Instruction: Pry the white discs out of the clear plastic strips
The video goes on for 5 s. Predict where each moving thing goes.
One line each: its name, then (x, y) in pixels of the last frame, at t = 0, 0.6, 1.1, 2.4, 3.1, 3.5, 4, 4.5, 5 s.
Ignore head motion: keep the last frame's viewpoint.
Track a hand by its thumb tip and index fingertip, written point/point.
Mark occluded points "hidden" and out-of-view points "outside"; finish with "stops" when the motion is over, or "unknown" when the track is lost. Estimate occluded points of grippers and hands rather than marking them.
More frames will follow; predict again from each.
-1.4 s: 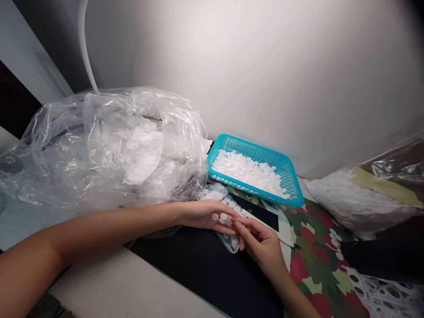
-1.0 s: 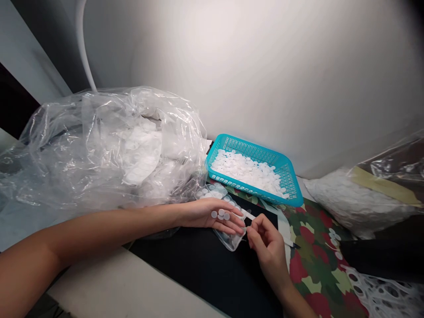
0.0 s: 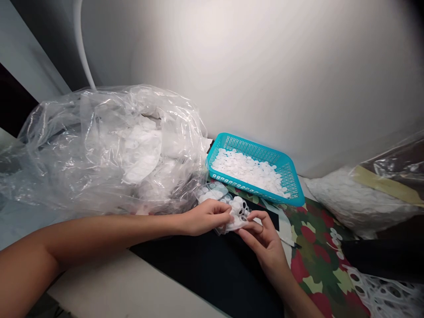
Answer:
left hand: (239, 218)/(220, 223) (238, 225)/(225, 233) (233, 224)/(226, 234) (222, 203)/(219, 209) (240, 217)/(229, 229) (248, 235)/(236, 250) (246, 239)/(239, 257) (245, 243)/(237, 262) (242, 246)/(238, 264)
right hand: (242, 230)/(249, 220) (245, 230)/(254, 223) (246, 228)/(257, 228) (254, 235)/(254, 224) (250, 237)/(253, 230) (243, 243)/(247, 238) (241, 230)/(246, 233) (242, 235)/(246, 234) (239, 238)/(244, 237)

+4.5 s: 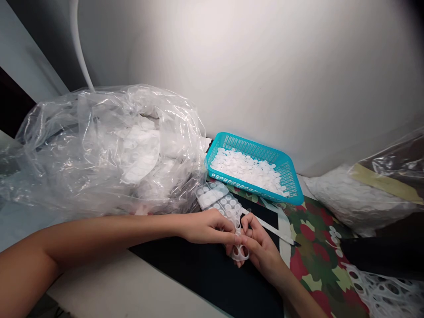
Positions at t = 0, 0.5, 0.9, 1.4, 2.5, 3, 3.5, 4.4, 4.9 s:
clear plastic strip with white discs: (229, 210) (229, 211) (230, 211) (229, 212) (234, 218) stops
handful of small white discs: hidden hidden hidden hidden (212, 218) (217, 233) hidden hidden hidden
left hand: (244, 242)/(236, 261) (241, 245)/(237, 263) (230, 243)/(229, 263) (236, 249)/(229, 265) (223, 219)/(214, 227) (227, 236)/(220, 241) (244, 245)/(226, 260) (230, 202)/(213, 212) (229, 199)/(217, 207)
right hand: (241, 234)/(245, 233) (238, 237)/(243, 236) (238, 240)/(244, 237) (236, 242)/(241, 239) (254, 243)/(243, 229) (250, 240)/(236, 221) (246, 245)/(235, 226) (258, 243)/(254, 235) (256, 243)/(253, 234)

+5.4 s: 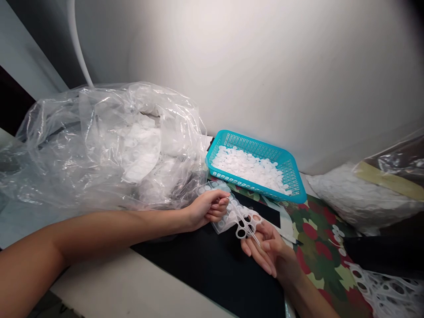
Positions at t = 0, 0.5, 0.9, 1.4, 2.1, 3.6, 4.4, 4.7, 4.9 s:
clear plastic strip with white discs: (233, 213) (230, 207) (232, 210) (233, 213) (233, 213) (235, 216) (233, 217) (238, 235) (244, 232)
left hand: (231, 198)/(217, 206) (243, 233)/(232, 243) (240, 230)/(231, 237) (242, 224)/(237, 232) (242, 236)/(236, 235) (247, 247)/(236, 248) (234, 240)/(225, 242) (234, 220)/(221, 221) (228, 209)/(216, 208)
right hand: (258, 240)/(256, 235) (248, 241)/(259, 230) (239, 236)/(238, 235) (239, 233)/(238, 238) (244, 248)/(244, 229) (249, 235)/(253, 245) (253, 238)/(259, 246) (271, 236)/(283, 246) (278, 235)/(293, 245)

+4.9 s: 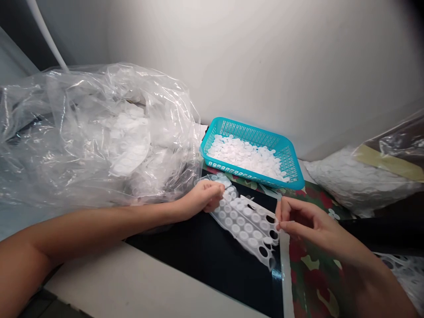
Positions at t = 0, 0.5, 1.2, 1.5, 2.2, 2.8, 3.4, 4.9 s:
clear plastic strip with white discs: (241, 221) (240, 220) (232, 206) (237, 215) (241, 223) (243, 222) (244, 223) (231, 217)
left hand: (223, 200)/(211, 199) (221, 197)/(216, 197) (243, 241)/(235, 241) (239, 227)/(228, 230) (223, 211)/(225, 203) (244, 228)/(230, 241) (244, 235)/(229, 246) (236, 256)/(224, 262)
right hand: (275, 222)/(290, 231) (267, 227)/(280, 228) (245, 232)/(261, 236) (266, 232)/(288, 234) (265, 246)/(270, 232) (265, 234)/(266, 234) (264, 245)/(267, 230) (244, 263)/(244, 258)

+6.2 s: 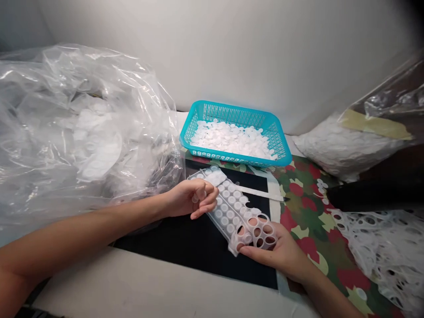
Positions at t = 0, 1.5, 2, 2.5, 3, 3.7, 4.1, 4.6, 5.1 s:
clear plastic strip with white discs: (232, 211) (229, 206) (231, 208) (234, 216) (230, 206) (227, 209) (231, 209) (231, 211) (228, 204)
handful of small white discs: (199, 195) hidden hidden (199, 193) hidden hidden hidden (197, 205) (217, 224)
left hand: (203, 198)/(191, 193) (236, 247)/(219, 246) (221, 211)/(207, 211) (206, 187)/(196, 188) (229, 230)/(209, 226) (228, 246)/(220, 255) (216, 209)/(199, 208) (209, 204)/(201, 200) (240, 238)/(229, 234)
right hand: (241, 249)/(239, 243) (235, 240)/(233, 241) (251, 235)/(244, 239) (253, 251)/(258, 249) (242, 232)/(250, 228) (236, 243)/(233, 228) (245, 236)/(239, 216) (249, 222)/(250, 218) (237, 232)/(243, 229)

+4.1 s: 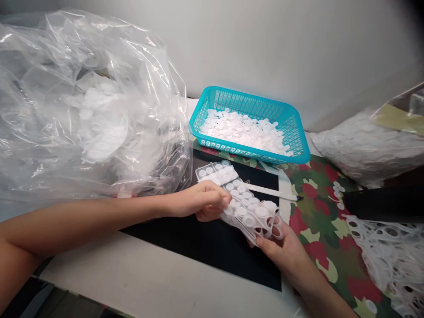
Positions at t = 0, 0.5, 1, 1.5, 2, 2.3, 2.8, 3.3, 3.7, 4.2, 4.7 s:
clear plastic strip with white discs: (239, 204) (238, 206) (236, 198) (236, 202) (238, 212) (242, 216) (240, 213) (240, 217) (239, 215) (239, 214) (233, 205)
handful of small white discs: hidden (204, 197) (223, 218) (219, 198) (215, 179) (207, 190) (220, 215) (214, 198) (210, 185) (208, 201) (223, 216)
left hand: (224, 203)/(206, 200) (217, 198)/(208, 192) (248, 236)/(235, 231) (243, 240)/(232, 242) (221, 183)/(207, 183) (214, 182)/(205, 183) (240, 228)/(238, 225) (243, 219)/(231, 224) (219, 180)/(211, 183) (235, 199)/(221, 192) (247, 235)/(231, 230)
right hand: (251, 233)/(246, 212) (258, 220)/(258, 215) (245, 229)/(250, 226) (244, 234)/(242, 226) (254, 243)/(246, 243) (258, 240)/(251, 244) (248, 236)/(246, 257) (255, 243)/(235, 241) (266, 240)/(255, 236) (258, 222)/(264, 232) (249, 230)/(245, 230)

